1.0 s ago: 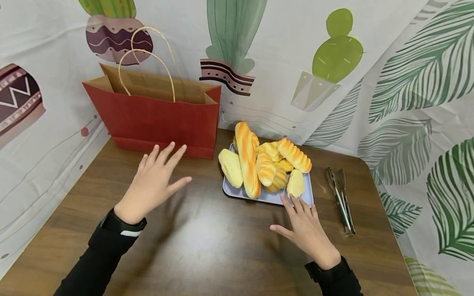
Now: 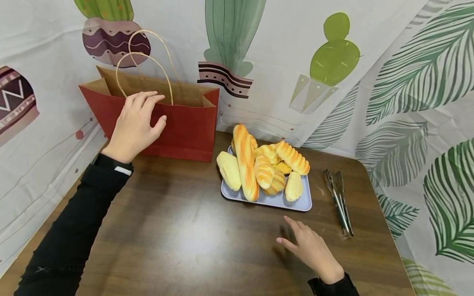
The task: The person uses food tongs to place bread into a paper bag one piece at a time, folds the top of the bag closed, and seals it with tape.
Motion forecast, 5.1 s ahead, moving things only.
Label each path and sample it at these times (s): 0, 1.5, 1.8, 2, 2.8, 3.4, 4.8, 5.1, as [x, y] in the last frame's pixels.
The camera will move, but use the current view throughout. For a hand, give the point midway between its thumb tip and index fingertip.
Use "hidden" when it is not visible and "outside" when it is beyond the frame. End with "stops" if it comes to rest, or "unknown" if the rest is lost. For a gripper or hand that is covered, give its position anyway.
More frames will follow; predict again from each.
red paper bag: [156, 117] [146, 137] [143, 148] [141, 157] [139, 185] [139, 208] [145, 211] [145, 211]
left hand: [161, 108] [153, 129] [149, 144] [146, 156] [147, 194] [154, 223] [35, 144] [62, 163]

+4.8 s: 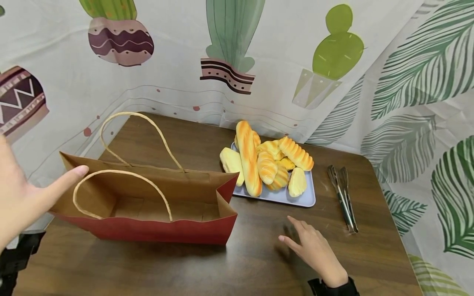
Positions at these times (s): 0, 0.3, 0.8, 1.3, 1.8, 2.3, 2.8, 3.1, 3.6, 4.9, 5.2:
metal food tongs: [344, 198] [344, 198] [344, 198] [344, 198] [344, 198] [344, 198] [344, 198] [338, 188] [337, 189] [303, 161] [274, 159]
left hand: [43, 138] [70, 158] [72, 165] [67, 169] [64, 172] [63, 172] [62, 174] stops

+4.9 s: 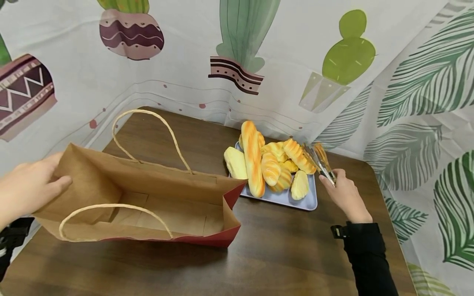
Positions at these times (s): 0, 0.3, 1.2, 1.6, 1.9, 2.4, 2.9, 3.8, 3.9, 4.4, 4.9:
metal food tongs: [324, 167] [299, 165] [267, 166] [264, 165] [265, 162] [270, 165] [270, 165] [254, 173] [254, 175] [252, 170] [255, 168]
right hand: [323, 173] [301, 170] [270, 171] [265, 175] [265, 174] [271, 174] [270, 173] [258, 177] stops

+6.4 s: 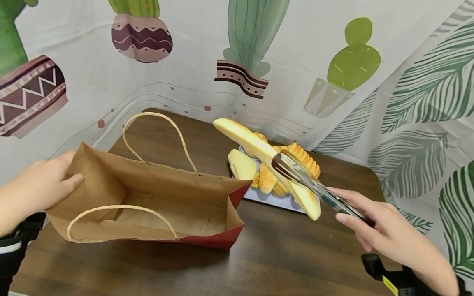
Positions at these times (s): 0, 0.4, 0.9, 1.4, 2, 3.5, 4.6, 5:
metal food tongs: [320, 190] [355, 219] [324, 221] [258, 195] [217, 187] [226, 188] [297, 166] [302, 193]
long baguette: [271, 162] [285, 181] [245, 194] [194, 184] [159, 179] [196, 216] stops
left hand: [77, 167] [78, 167] [81, 165] [80, 152] [72, 153] [77, 154] stops
right hand: [330, 205] [371, 233] [345, 235] [276, 206] [235, 197] [235, 195] [305, 180] [304, 201]

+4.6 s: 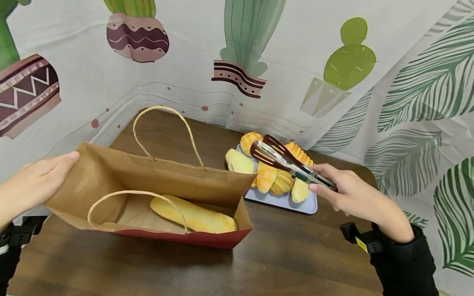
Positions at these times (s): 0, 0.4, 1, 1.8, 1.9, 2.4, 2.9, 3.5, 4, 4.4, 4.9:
red paper bag: [154, 199] [154, 199] [154, 199] [156, 197] [157, 198] [158, 198] [157, 199] [160, 198] [162, 193] [165, 189] [165, 186]
metal food tongs: [295, 164] [300, 192] [300, 207] [301, 194] [304, 188] [307, 189] [274, 199] [236, 192] [227, 187] [230, 183] [234, 180]
striped croissant: [265, 176] [265, 176] [267, 175] [262, 157] [262, 151] [238, 145] [192, 176] [184, 194] [194, 192] [204, 188] [214, 194]
left hand: [72, 155] [72, 155] [73, 152] [71, 151] [73, 152] [74, 154] [77, 155] [78, 154] [79, 151] [82, 146] [84, 143]
right hand: [303, 179] [302, 200] [300, 216] [304, 205] [308, 202] [318, 207] [292, 209] [257, 197] [245, 186] [248, 180] [251, 182]

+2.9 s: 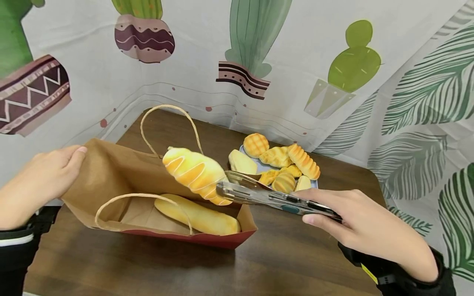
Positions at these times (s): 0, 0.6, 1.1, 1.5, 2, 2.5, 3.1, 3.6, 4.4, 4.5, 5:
red paper bag: [161, 197] [164, 197] [166, 192] [168, 188] stops
metal food tongs: [278, 200] [240, 191] [231, 186] [233, 183] [237, 180] [253, 174] [284, 173] [309, 182] [283, 213] [281, 213] [271, 213]
striped croissant: [197, 174] [188, 193] [198, 191] [208, 188] [217, 194] stops
left hand: [84, 152] [84, 152] [85, 149] [88, 144] [91, 141] [92, 141] [92, 141] [93, 143] [93, 146] [94, 144] [94, 141]
right hand: [295, 209] [261, 197] [248, 186] [252, 180] [255, 182] [263, 181] [299, 183] [311, 194] [282, 222] [279, 222] [266, 214]

